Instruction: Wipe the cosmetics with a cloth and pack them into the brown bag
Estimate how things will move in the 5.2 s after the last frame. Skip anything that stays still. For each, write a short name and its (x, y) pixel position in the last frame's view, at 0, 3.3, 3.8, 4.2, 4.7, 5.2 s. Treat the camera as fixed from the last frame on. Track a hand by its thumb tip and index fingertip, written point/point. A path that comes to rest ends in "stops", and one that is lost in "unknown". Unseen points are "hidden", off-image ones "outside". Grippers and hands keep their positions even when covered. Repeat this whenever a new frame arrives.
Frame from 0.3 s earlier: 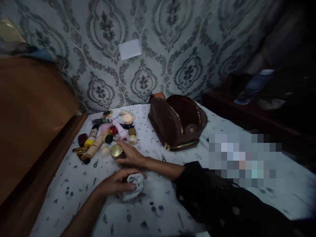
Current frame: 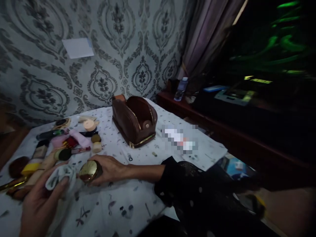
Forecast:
frosted jar with gold lid: (91, 171) (99, 170) (103, 172) (105, 172) (106, 171) (101, 169)
white wiping cloth: hidden hidden hidden hidden (100, 173) (87, 178)
right hand: (88, 188)/(85, 163) (97, 190)/(96, 147) (97, 192)/(97, 147) (98, 191)/(96, 148) (98, 186)/(96, 146) (97, 184)/(95, 146)

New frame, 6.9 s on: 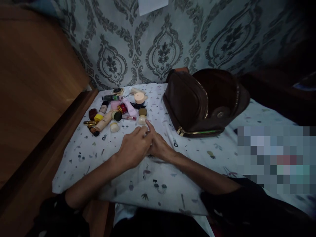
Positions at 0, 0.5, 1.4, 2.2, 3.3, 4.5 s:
frosted jar with gold lid: (140, 140) (140, 140) (136, 140) (139, 136) (145, 137) (142, 131)
white wiping cloth: (131, 140) (130, 134) (124, 136) (133, 137) (138, 137) (139, 140)
left hand: (147, 140)/(149, 140) (136, 127)/(134, 130) (128, 136)/(129, 130) (142, 139)/(140, 131) (136, 143)/(144, 135) (139, 144)/(146, 142)
right hand: (141, 148)/(145, 118) (138, 151)/(142, 119) (138, 144)/(137, 132) (142, 141)/(141, 129) (143, 142)/(142, 129) (145, 133)/(146, 127)

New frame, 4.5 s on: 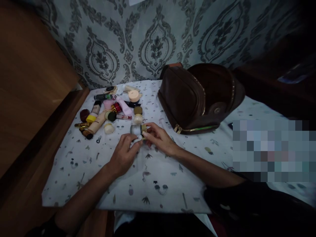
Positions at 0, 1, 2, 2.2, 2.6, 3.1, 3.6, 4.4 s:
frosted jar with gold lid: (139, 132) (146, 135) (140, 145) (140, 139) (141, 134) (139, 138) (141, 136) (140, 140)
white wiping cloth: (136, 141) (131, 143) (125, 140) (123, 138) (129, 140) (121, 138) (127, 144) (126, 139)
left hand: (136, 145)/(143, 143) (130, 145)/(135, 146) (128, 140)/(130, 138) (126, 138)/(128, 136) (132, 144)/(134, 142) (125, 136)/(126, 132) (136, 144)/(134, 142) (130, 138)/(131, 135)
right hand: (142, 133)/(142, 127) (150, 125)/(149, 133) (141, 138)/(137, 137) (144, 131)/(141, 134) (147, 127)/(144, 131) (146, 133)/(141, 131) (143, 145)/(142, 126) (139, 151)/(134, 132)

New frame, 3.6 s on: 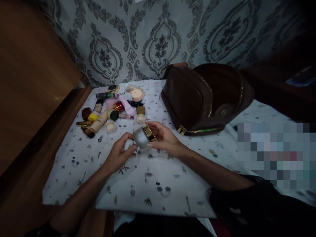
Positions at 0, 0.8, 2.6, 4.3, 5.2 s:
frosted jar with gold lid: (144, 136) (143, 141) (208, 88) (207, 91) hidden
white wiping cloth: (130, 144) (129, 139) hidden hidden (137, 139)
left hand: (139, 144)/(137, 142) (133, 139)/(134, 135) unknown
right hand: (146, 146)/(145, 126) (142, 151)/(138, 132) (207, 99)/(209, 82) (201, 96)/(203, 94) (213, 109)/(204, 106)

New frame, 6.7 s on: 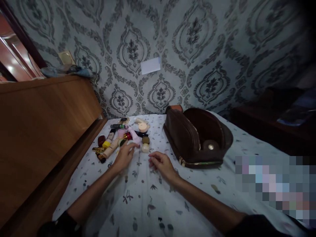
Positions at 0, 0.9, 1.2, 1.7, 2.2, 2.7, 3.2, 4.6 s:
white wiping cloth: hidden hidden (137, 154) (136, 158) (135, 162) (133, 166) (136, 165) (136, 170)
cream jar with blue lid: (143, 128) (142, 129) (147, 151) (148, 159) (144, 166) (146, 162) (149, 158) (149, 163)
left hand: (134, 147)/(139, 146) (148, 132)/(142, 128) (144, 159)/(144, 148) (139, 167)/(144, 155) (148, 177)/(143, 154) (145, 170)/(140, 161) (142, 166)/(136, 160) (142, 170)/(139, 172)
right hand: (150, 158)/(148, 157) (151, 156)/(148, 157) (157, 152)/(148, 157) (148, 166)/(149, 153) (146, 175)/(144, 159) (145, 172)/(145, 155) (145, 167)/(148, 151) (144, 172)/(145, 156)

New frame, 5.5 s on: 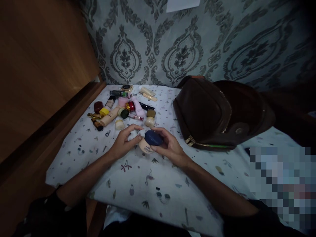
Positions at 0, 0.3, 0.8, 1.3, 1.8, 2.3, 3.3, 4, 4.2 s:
left hand: (143, 135)/(143, 130) (143, 135)/(143, 134) (140, 135)/(146, 130) (149, 150)/(150, 132) (147, 145)/(146, 130) (147, 146)/(150, 133) (147, 148)/(151, 133) (146, 142)/(149, 133) (147, 146)/(150, 134)
right hand: (150, 146)/(150, 130) (149, 146)/(149, 131) (152, 143)/(149, 128) (152, 140)/(150, 131) (152, 146)/(150, 130) (152, 140)/(149, 130) (152, 140)/(149, 132) (150, 144)/(150, 133) (151, 143)/(150, 132)

